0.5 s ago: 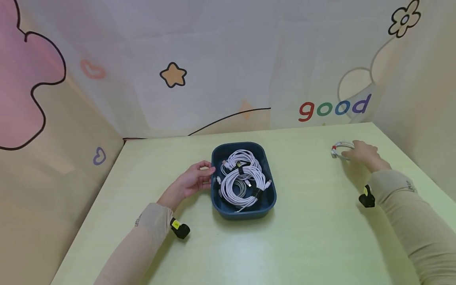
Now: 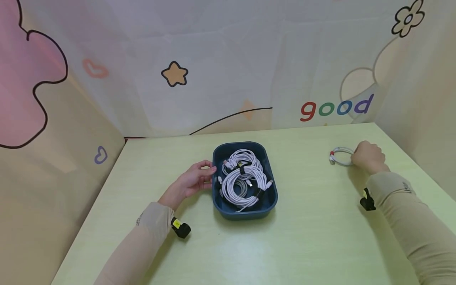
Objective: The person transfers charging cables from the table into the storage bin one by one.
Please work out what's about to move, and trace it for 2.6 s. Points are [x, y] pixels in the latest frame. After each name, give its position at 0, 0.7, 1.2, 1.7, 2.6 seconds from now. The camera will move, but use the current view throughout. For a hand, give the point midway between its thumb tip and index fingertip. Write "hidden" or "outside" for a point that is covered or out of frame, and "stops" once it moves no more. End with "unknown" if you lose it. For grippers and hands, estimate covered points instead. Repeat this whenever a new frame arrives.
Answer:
small white cable coil with red ties: [343, 157] [338, 157] [327, 153] [313, 150] [291, 143]
right hand: [350, 157] [344, 149] [332, 147] [317, 144] [297, 137]

